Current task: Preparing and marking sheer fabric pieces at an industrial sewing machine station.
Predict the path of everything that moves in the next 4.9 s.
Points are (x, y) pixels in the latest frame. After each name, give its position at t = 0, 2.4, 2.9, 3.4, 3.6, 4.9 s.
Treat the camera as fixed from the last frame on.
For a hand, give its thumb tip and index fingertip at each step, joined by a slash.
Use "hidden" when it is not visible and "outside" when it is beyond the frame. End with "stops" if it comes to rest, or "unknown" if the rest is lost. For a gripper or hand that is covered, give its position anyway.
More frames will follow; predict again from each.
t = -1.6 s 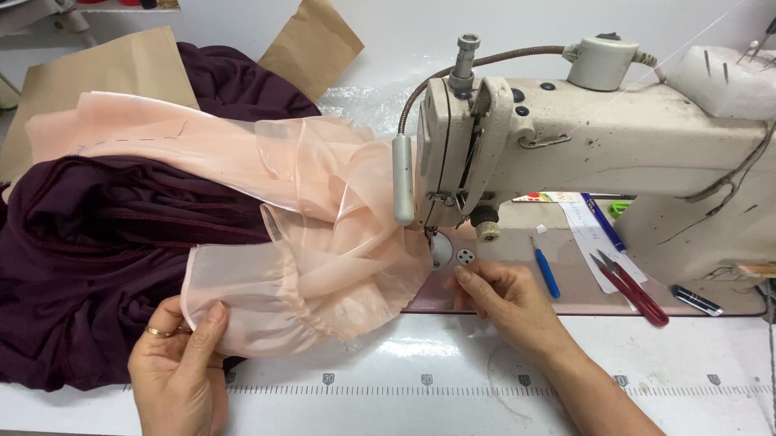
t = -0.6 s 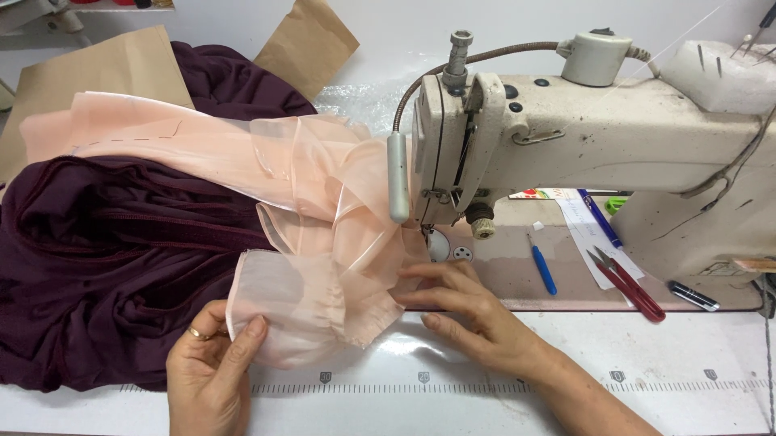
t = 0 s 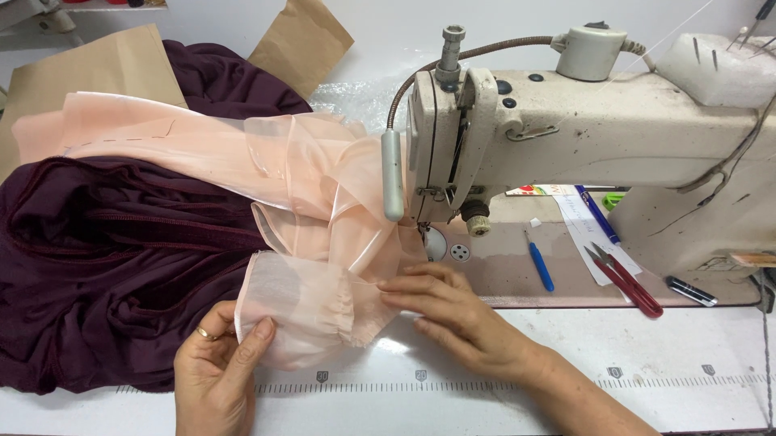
peach sheer fabric piece with gathered cuff: (333, 291) hidden hidden (326, 301) (346, 299) (366, 304)
right hand: (417, 321)/(384, 298) outside outside (575, 316)/(554, 309) (463, 286)/(461, 289) (469, 261)/(462, 248)

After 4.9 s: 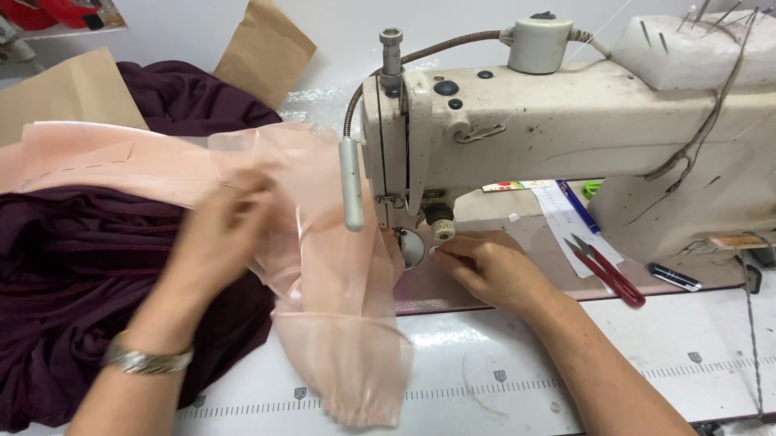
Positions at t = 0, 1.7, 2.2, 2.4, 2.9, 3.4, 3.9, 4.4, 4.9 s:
peach sheer fabric piece with gathered cuff: (339, 315) (220, 310) (245, 303) (228, 311) (217, 335) (242, 352) (291, 352) (270, 357) (265, 349)
left hand: (272, 204)/(277, 188) outside (251, 348)/(225, 302) (84, 325)/(93, 294) (86, 385)/(108, 341) (172, 411)/(135, 342) (256, 379)/(235, 313) (226, 369)/(176, 306) (184, 405)/(149, 332)
right hand: (442, 264)/(436, 250) (424, 274)/(426, 279) (426, 273)/(446, 289) (424, 276)/(420, 276) (328, 396)/(312, 324) (377, 374)/(368, 395) (418, 291)/(405, 295) (381, 428)/(360, 322) (428, 281)/(404, 273)

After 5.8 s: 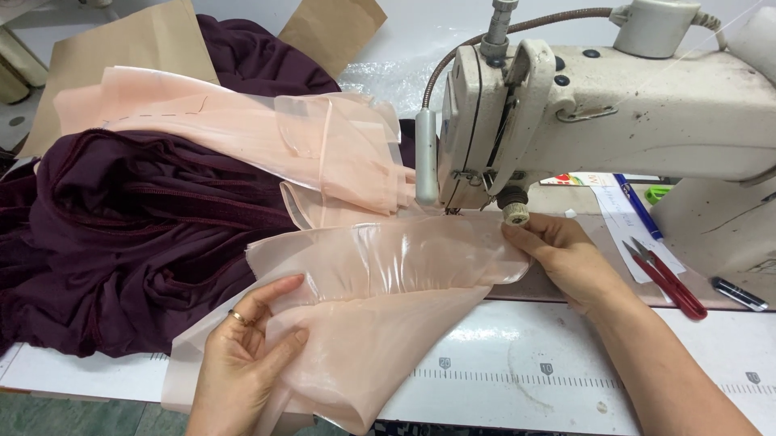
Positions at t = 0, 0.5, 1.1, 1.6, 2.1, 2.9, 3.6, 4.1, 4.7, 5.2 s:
peach sheer fabric piece with gathered cuff: (364, 303) (368, 296) (368, 316) (373, 310) (394, 284) (498, 18) stops
peach sheer fabric piece with gathered cuff: hidden hidden hidden hidden hidden hidden hidden (445, 329) (525, 362) (584, 377)
left hand: (306, 331)/(297, 282) (318, 352)/(314, 294) (404, 434)/(437, 410) (292, 386)/(267, 303) (394, 378)/(414, 336) (386, 40)/(350, 19) (331, 123)/(336, 111) (494, 435)/(483, 406) outside (447, 330)/(442, 301)
right hand: (505, 226)/(521, 249) (505, 232)/(506, 253) (501, 256)/(479, 275) (492, 281)/(471, 284) (463, 386)/(426, 356) (473, 270)/(460, 292) (482, 261)/(471, 283) (508, 263)/(479, 282) (650, 400)/(625, 363) outside

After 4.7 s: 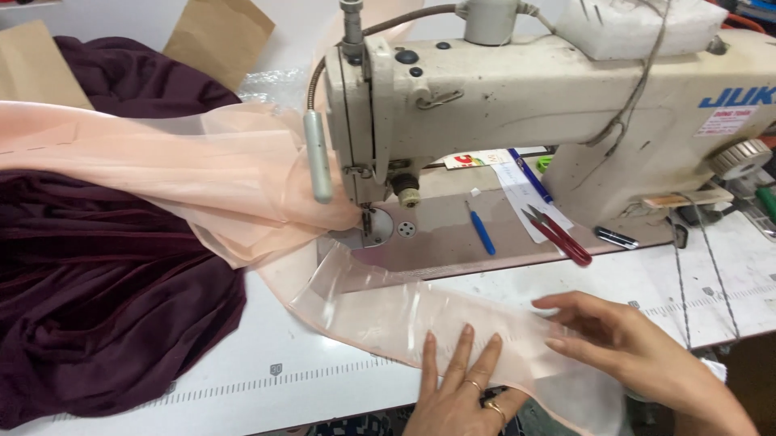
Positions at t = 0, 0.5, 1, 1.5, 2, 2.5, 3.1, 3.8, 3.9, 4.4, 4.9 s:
peach sheer fabric piece with gathered cuff: (449, 333) (500, 335) (502, 336) (453, 342) (445, 330) (435, 333) (400, 344) (382, 342) (381, 342) (400, 336) (366, 340)
red thread snips: (558, 235) (558, 235) (558, 235) (558, 235) (541, 219) (543, 204) (339, 246) (320, 250) (322, 251) (554, 233) (581, 250)
left hand: (522, 433)/(527, 395) (369, 318)/(362, 292) (354, 334)/(360, 321) (331, 269)/(321, 276) (325, 259)/(306, 250) (333, 256)/(325, 242) (330, 271)/(333, 226) (330, 275)/(330, 226) (330, 273)/(327, 223) (318, 257)/(303, 224) (307, 256)/(311, 241)
right hand: (551, 341)/(531, 314) (691, 368)/(674, 369) unknown

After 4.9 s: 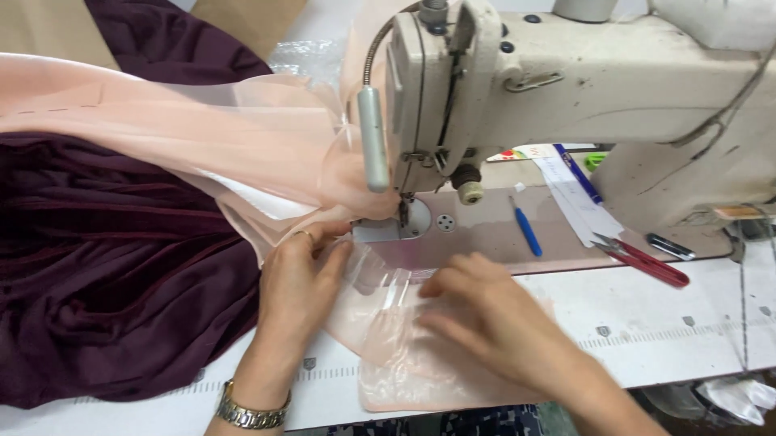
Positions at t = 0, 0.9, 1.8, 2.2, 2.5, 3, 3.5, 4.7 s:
peach sheer fabric piece with gathered cuff: (406, 339) (398, 344) (414, 319) (418, 321) (418, 322) (419, 323) (425, 328) (410, 267)
left hand: (346, 245)/(350, 230) (354, 242)/(359, 237) (380, 255)/(383, 252) (370, 248)/(389, 250) (384, 259)/(390, 251) (386, 259)/(390, 253) (386, 261)/(391, 254) (286, 209)/(281, 202)
right hand: (421, 320)/(426, 302) (396, 325)/(393, 332) (383, 260)/(387, 264) (382, 261)/(388, 265) (383, 259)/(390, 265) (380, 259)/(388, 266) (381, 260)/(391, 268) (531, 282)/(529, 294)

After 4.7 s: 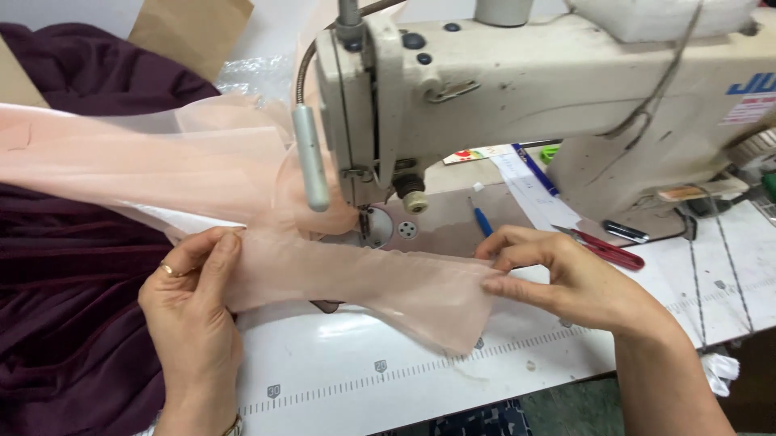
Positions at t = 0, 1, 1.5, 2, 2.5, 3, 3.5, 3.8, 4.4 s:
peach sheer fabric piece with gathered cuff: (364, 285) (376, 279) (373, 277) (379, 284) (410, 357) (430, 359) (407, 341) (399, 351) (398, 352)
left hand: (230, 239)/(225, 232) (226, 244)/(219, 233) (227, 247)/(219, 235) (223, 252)/(222, 241) (366, 332)/(359, 282) (443, 321)/(442, 326) (410, 293)/(427, 284) (426, 298)/(429, 292) (426, 300)/(434, 291)
right hand: (485, 287)/(485, 299) (505, 276)/(512, 273) (507, 270)/(491, 258) (531, 280)/(532, 284) (464, 335)/(468, 345) (451, 320)/(455, 326) (430, 293)/(435, 298) (429, 299)/(430, 303) (429, 301)/(432, 307)

